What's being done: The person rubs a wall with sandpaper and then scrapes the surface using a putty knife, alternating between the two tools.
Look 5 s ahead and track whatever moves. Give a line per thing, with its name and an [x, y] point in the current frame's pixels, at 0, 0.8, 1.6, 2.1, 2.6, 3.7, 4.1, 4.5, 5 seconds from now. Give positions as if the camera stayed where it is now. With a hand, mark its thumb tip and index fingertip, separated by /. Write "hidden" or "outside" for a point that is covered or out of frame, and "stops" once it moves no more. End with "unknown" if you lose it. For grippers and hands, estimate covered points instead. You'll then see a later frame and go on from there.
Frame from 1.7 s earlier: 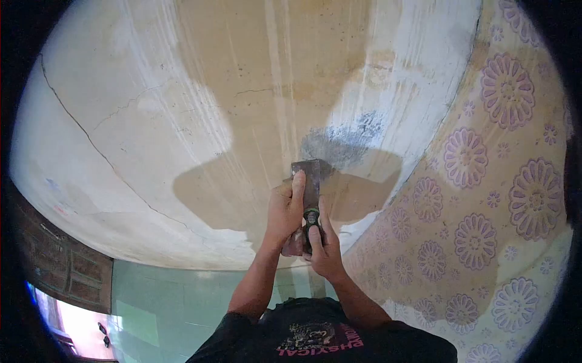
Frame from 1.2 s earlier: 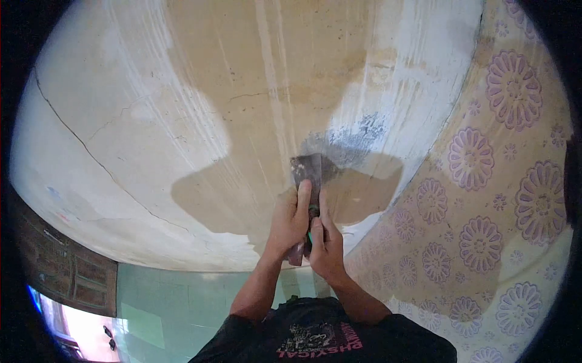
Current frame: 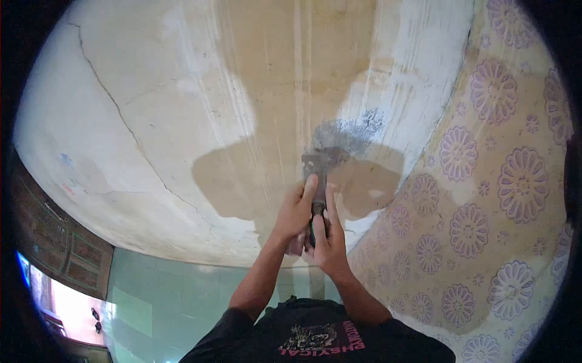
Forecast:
putty knife with green and black handle: [318, 196] [303, 282] [305, 286] [305, 278] [308, 271] [329, 237] [319, 216] [313, 205] [307, 210]
reddish-brown sandpaper strip: [295, 244] [283, 310] [282, 314] [283, 309] [286, 303] [292, 277] [300, 260] [301, 254] [295, 242]
left hand: [312, 177]/[317, 192] [283, 265]/[289, 272] [287, 271]/[288, 278] [293, 269]/[293, 272] [296, 266]/[297, 266] [294, 237]/[298, 245] [314, 218]/[315, 212] [311, 210]/[317, 207] [300, 196]/[301, 207]
right hand: [318, 219]/[328, 193] [310, 292]/[305, 295] [309, 298]/[304, 295] [307, 291]/[303, 291] [311, 285]/[305, 281] [332, 245]/[327, 235] [316, 231]/[323, 208] [311, 227]/[314, 207] [304, 229]/[304, 211]

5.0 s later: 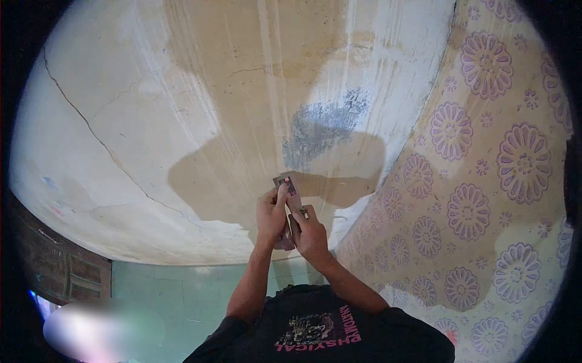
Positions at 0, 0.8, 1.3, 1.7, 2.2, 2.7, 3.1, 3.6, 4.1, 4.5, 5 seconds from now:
putty knife with green and black handle: [294, 203] [293, 199] [292, 195] [292, 197] [290, 195] [289, 189] [293, 198] stops
reddish-brown sandpaper strip: [285, 238] [287, 233] [287, 227] [288, 231] [287, 227] [287, 223] [291, 232] [291, 228] stops
left hand: [285, 189]/[287, 200] [282, 186]/[287, 194] [281, 182]/[285, 191] [280, 183]/[285, 187] [279, 182]/[283, 187] [277, 176]/[283, 186] [283, 185]/[286, 188] [282, 184]/[285, 185] [282, 186]/[286, 191] [285, 187]/[289, 193] [284, 185]/[288, 188]
right hand: [293, 223]/[291, 205] [291, 224]/[287, 198] [289, 218]/[285, 192] [290, 220]/[286, 194] [289, 216]/[284, 191] [288, 215]/[282, 192] [293, 215]/[286, 194] [292, 218]/[285, 194] [294, 219]/[285, 197] [294, 220]/[287, 197] [296, 217]/[289, 194]

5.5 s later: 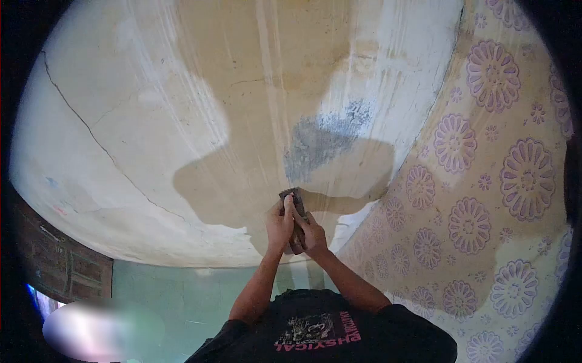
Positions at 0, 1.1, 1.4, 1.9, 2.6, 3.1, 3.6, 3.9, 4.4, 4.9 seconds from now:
putty knife with green and black handle: [299, 210] [299, 209] [301, 207] [301, 203] [304, 206] [303, 207] [302, 205] [301, 215] [309, 202] [311, 203]
left hand: [290, 196]/[293, 204] [289, 198]/[291, 209] [290, 194]/[295, 204] [291, 194]/[296, 201] [294, 195]/[300, 207] [293, 193]/[297, 199] [293, 193]/[296, 194] [290, 201]/[293, 206] [305, 202]/[305, 199] [305, 196]/[305, 203]
right hand: [296, 229]/[293, 206] [297, 225]/[293, 204] [298, 227]/[294, 207] [299, 223]/[297, 201] [301, 226]/[298, 204] [299, 229]/[296, 205] [297, 226]/[295, 202] [303, 225]/[308, 203] [310, 208]/[303, 217] [311, 207]/[306, 210]

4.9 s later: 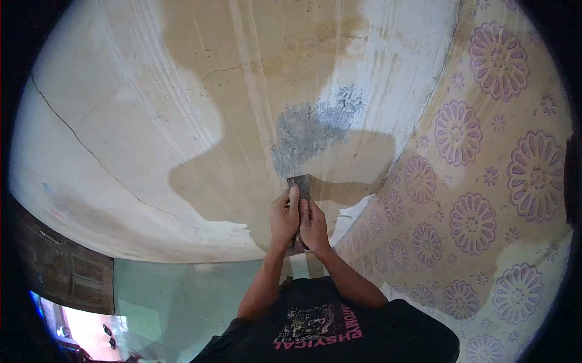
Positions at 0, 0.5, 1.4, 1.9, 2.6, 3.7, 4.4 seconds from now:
putty knife with green and black handle: [303, 197] [301, 189] [299, 185] [296, 197] [295, 187] [295, 189] [295, 200]
reddish-brown sandpaper strip: [296, 244] [294, 237] [294, 232] [288, 248] [287, 241] [284, 241] [284, 250]
left hand: [296, 190]/[297, 198] [295, 180]/[295, 192] [291, 176]/[294, 191] [288, 197]/[292, 202] [281, 181]/[287, 190] [285, 184]/[287, 193] [286, 192]/[288, 203]
right hand: [304, 201]/[299, 204] [299, 190]/[298, 191] [296, 194]/[299, 191] [293, 201]/[292, 203] [289, 192]/[289, 192] [290, 194]/[293, 194] [291, 203]/[290, 206]

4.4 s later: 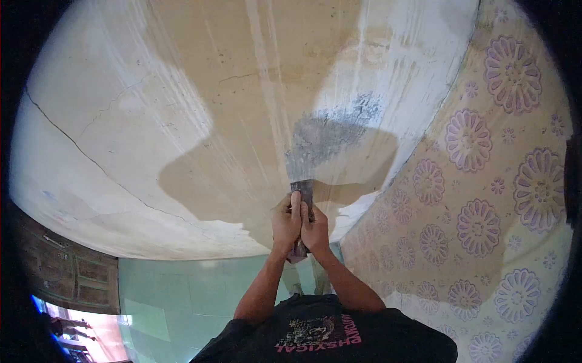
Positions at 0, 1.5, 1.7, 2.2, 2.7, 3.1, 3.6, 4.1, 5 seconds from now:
putty knife with green and black handle: [306, 201] [305, 184] [304, 185] [306, 193] [310, 192] [305, 162] [306, 177] [305, 181] [310, 175]
reddish-brown sandpaper strip: [296, 251] [294, 241] [291, 241] [293, 242] [296, 245] [286, 230] [283, 240] [280, 243] [290, 239]
left hand: [297, 194]/[299, 204] [294, 176]/[296, 190] [291, 176]/[295, 187] [293, 173]/[299, 187] [299, 187]/[306, 189] [291, 152]/[301, 159] [292, 160]/[301, 168] [293, 162]/[302, 172] [295, 153]/[302, 154]
right hand: [302, 205]/[301, 207] [302, 188]/[302, 190] [298, 191]/[300, 191] [305, 197]/[303, 194] [310, 190]/[305, 198] [303, 164]/[301, 168] [303, 173]/[299, 175] [303, 176]/[297, 183] [309, 165]/[301, 174]

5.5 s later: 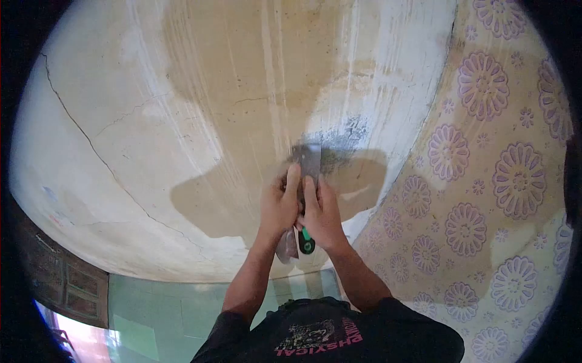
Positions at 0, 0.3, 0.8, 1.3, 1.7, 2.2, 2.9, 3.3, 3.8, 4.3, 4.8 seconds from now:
putty knife with green and black handle: [308, 187] [307, 191] [309, 187] [307, 188] [307, 176] [308, 179] [307, 288] [295, 287] [296, 252] [298, 241] [320, 234]
reddish-brown sandpaper strip: [287, 246] [289, 248] [293, 246] [291, 246] [289, 236] [290, 237] [294, 308] [284, 310] [274, 298] [273, 254] [278, 255]
left hand: [296, 165]/[304, 175] [295, 168]/[304, 178] [296, 168]/[304, 177] [295, 165]/[303, 171] [296, 157]/[302, 163] [298, 154]/[303, 158] [287, 267]/[288, 277] [275, 269]/[276, 272] [280, 251]/[284, 246] [269, 203]/[275, 212] [252, 207]/[267, 211]
right hand: [306, 181]/[300, 187] [306, 183]/[300, 189] [308, 179]/[301, 190] [307, 180]/[301, 188] [310, 166]/[301, 175] [309, 166]/[306, 172] [306, 296]/[304, 296] [296, 301]/[300, 277] [293, 269]/[307, 241] [298, 260]/[309, 229] [302, 255]/[310, 247]

